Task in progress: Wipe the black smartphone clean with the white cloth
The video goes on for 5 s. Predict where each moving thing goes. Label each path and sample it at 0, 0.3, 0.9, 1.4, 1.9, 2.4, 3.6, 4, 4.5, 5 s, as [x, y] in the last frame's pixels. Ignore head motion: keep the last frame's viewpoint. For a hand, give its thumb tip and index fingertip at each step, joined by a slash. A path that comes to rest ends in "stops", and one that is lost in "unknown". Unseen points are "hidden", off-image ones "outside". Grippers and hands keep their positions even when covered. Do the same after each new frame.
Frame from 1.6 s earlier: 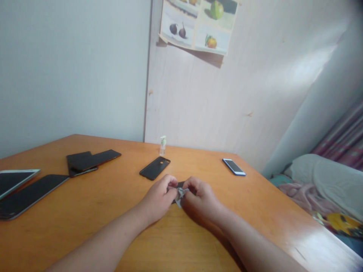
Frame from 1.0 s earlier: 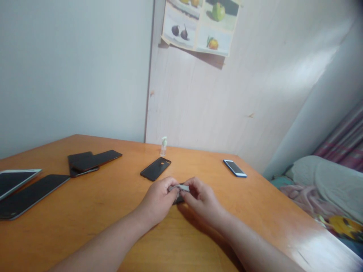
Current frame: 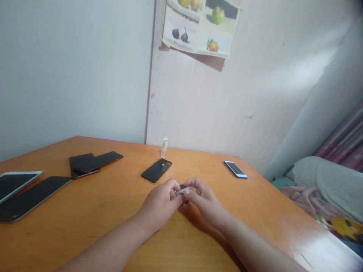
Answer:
black smartphone with white sticker: [181, 195] [181, 195] [181, 195] [181, 195] [179, 196] [180, 197] [173, 202] [177, 201] stops
small white cloth: [183, 191] [183, 195] [184, 194] [182, 192] [196, 180] [194, 185] hidden hidden [180, 198] [182, 204]
left hand: [187, 195]/[180, 197] [185, 196]/[182, 198] [188, 193]/[185, 195] [184, 192]/[180, 184] [174, 192]/[171, 181] [170, 209]/[173, 184] [174, 216]/[172, 185] [174, 217]/[172, 189] [174, 216]/[171, 198] [174, 216]/[171, 197]
right hand: [186, 193]/[185, 188] [185, 190]/[185, 191] [187, 187]/[187, 194] [183, 192]/[183, 196] [196, 177]/[197, 181] [195, 185]/[195, 186] [181, 206]/[176, 194] [190, 200]/[185, 189] [188, 207]/[180, 197] [189, 212]/[178, 203]

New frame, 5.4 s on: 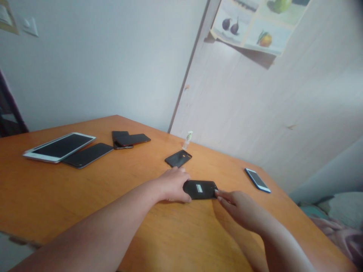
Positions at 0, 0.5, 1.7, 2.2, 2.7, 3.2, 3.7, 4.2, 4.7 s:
small white cloth: [216, 193] [214, 191] hidden hidden hidden [203, 184] [210, 185] hidden hidden
left hand: [192, 202]/[190, 185] [192, 203]/[189, 186] [192, 203]/[191, 182] [192, 202]/[193, 171] [191, 201]/[192, 173] [192, 202]/[192, 174] [192, 201]/[191, 180] [193, 201]/[191, 184] [192, 200]/[190, 184]
right hand: [218, 198]/[211, 196] [216, 197]/[209, 195] [212, 188]/[208, 181] [205, 187]/[201, 181] [192, 191]/[186, 180] [207, 191]/[200, 184] [211, 192]/[206, 185] [211, 202]/[202, 192] [206, 201]/[198, 190]

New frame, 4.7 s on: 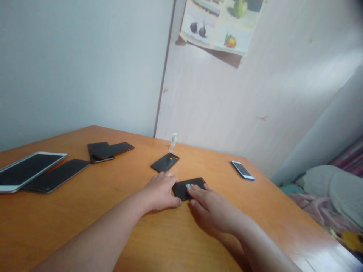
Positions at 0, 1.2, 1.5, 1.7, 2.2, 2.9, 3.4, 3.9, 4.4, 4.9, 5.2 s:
small white cloth: hidden hidden hidden hidden [202, 178] [185, 191] [183, 191] hidden hidden hidden hidden
right hand: [194, 202]/[186, 192] [194, 182]/[190, 178] [183, 194]/[176, 182] [196, 183]/[193, 175] [199, 191]/[196, 180] [194, 207]/[182, 194] [193, 209]/[179, 196] [194, 204]/[182, 193] [196, 195]/[188, 183] [197, 189]/[192, 178] [192, 193]/[186, 181]

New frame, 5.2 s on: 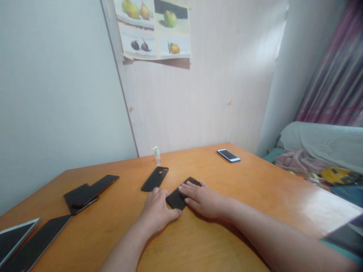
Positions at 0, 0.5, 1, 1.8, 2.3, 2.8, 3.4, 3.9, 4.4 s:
black smartphone with white sticker: [182, 194] [183, 193] [180, 191] [183, 186] [183, 187] [181, 187] [182, 186] [180, 185] [179, 184]
small white cloth: hidden hidden [179, 183] [181, 180] [191, 169] [185, 174] [176, 182] [175, 187] [179, 183]
left hand: [178, 211]/[169, 201] [181, 209]/[172, 195] [169, 196]/[167, 185] [174, 195]/[174, 187] [172, 194]/[174, 186] [171, 194]/[175, 188] [172, 194]/[173, 187] stops
right hand: [188, 200]/[179, 190] [185, 201]/[177, 191] [185, 196]/[177, 185] [186, 194]/[179, 179] [193, 183]/[189, 170] [191, 188]/[187, 171] [184, 208]/[176, 183] [184, 213]/[175, 188] [185, 210]/[178, 185]

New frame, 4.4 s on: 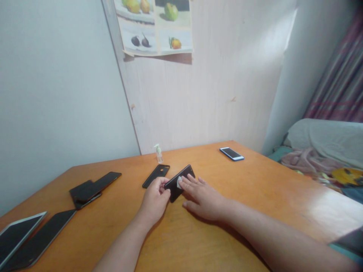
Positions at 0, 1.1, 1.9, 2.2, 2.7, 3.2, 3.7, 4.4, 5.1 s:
small white cloth: [180, 182] [177, 196] [190, 173] [190, 173] [191, 172] [185, 180] [182, 190] [189, 181] [176, 193]
right hand: [185, 209]/[178, 184] [184, 227]/[173, 199] [189, 196]/[186, 177] [189, 191]/[187, 174] [189, 191]/[189, 172] [186, 204]/[183, 179] [182, 215]/[179, 188] [185, 202]/[185, 181] [181, 223]/[174, 191]

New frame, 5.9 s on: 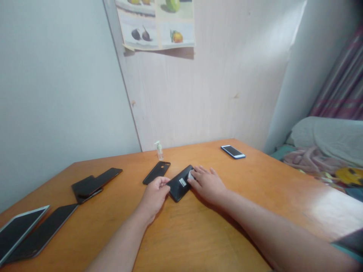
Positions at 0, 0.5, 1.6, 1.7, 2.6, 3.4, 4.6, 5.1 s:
small white cloth: [191, 176] [187, 182] [178, 179] [189, 171] [185, 171] [174, 183] [182, 183] [186, 179]
right hand: [190, 180]/[190, 175] [189, 183]/[188, 184] [185, 192]/[177, 180] [190, 182]/[186, 171] [187, 187]/[184, 171] [183, 206]/[175, 187] [190, 202]/[183, 185] [194, 188]/[187, 179]

